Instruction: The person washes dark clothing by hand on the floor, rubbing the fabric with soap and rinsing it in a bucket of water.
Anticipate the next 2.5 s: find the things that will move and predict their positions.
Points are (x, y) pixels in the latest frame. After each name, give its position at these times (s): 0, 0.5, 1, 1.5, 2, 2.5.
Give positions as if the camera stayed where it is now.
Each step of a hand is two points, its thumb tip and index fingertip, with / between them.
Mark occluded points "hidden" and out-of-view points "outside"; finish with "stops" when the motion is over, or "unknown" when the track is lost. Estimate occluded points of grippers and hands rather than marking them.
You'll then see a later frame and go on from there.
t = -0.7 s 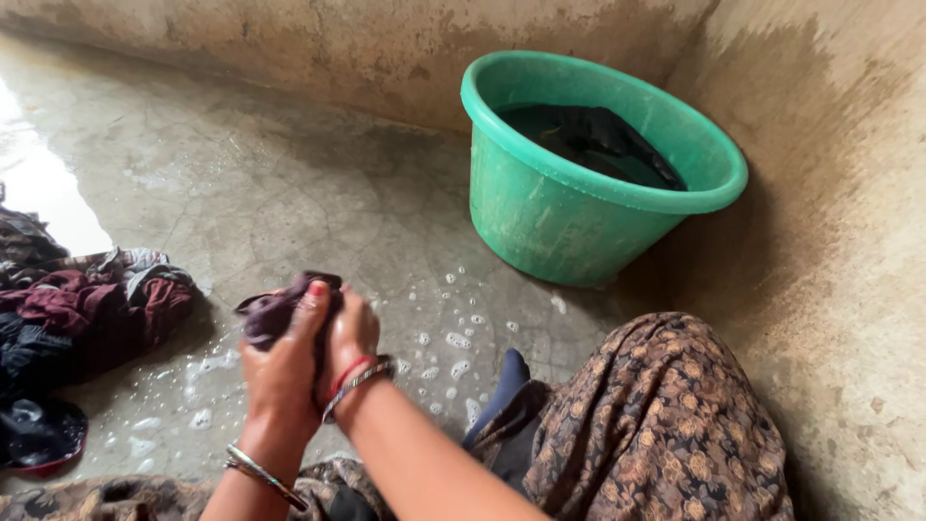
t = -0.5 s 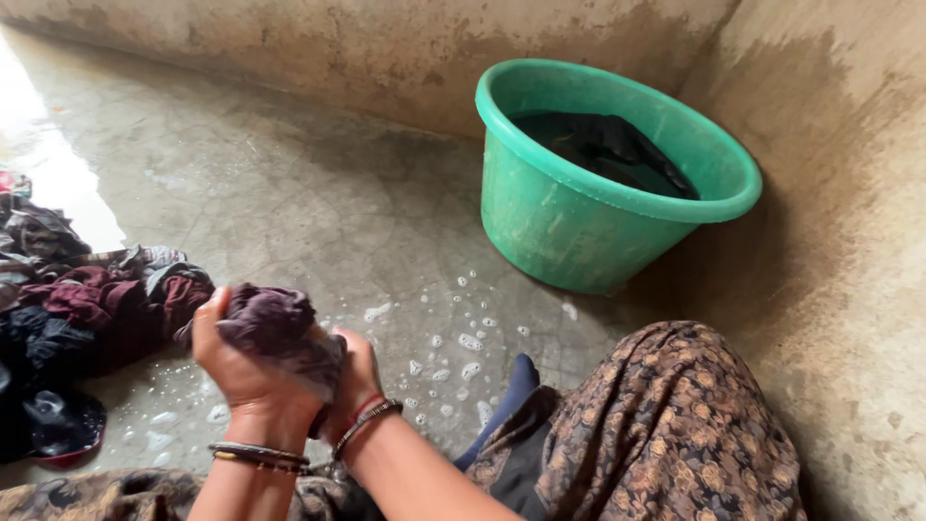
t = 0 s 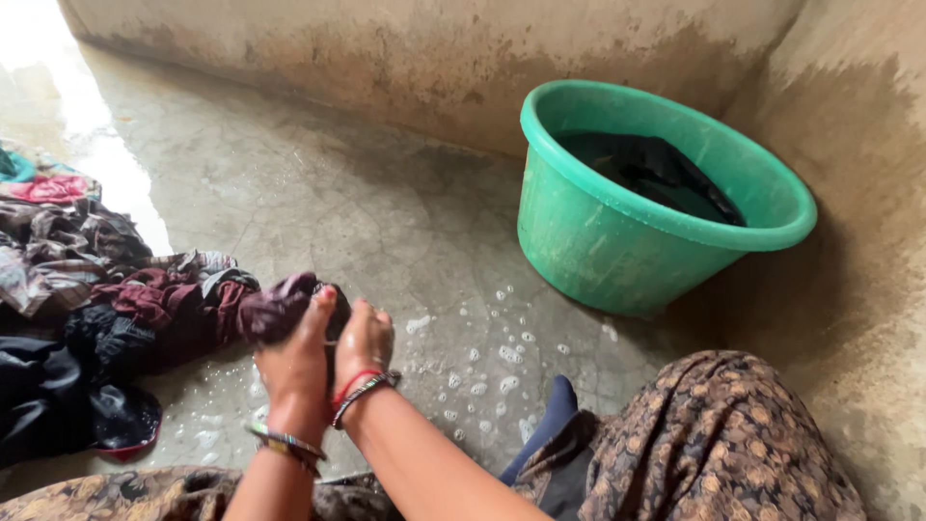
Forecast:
dark purple garment: (297, 316) (283, 360) (283, 360) (316, 340) (394, 316) (387, 341)
small red soap bar: hidden (274, 291) (214, 298) stops
left hand: (331, 296)/(323, 294) (154, 307)/(178, 294) (186, 323)/(194, 313) (304, 326)/(287, 332) (345, 321)/(307, 297) (363, 298)/(368, 309)
right hand: (365, 298)/(354, 307) (270, 250)/(258, 261) (247, 260)/(225, 271) (323, 323)/(326, 312) (397, 304)/(421, 288) (397, 285)/(408, 306)

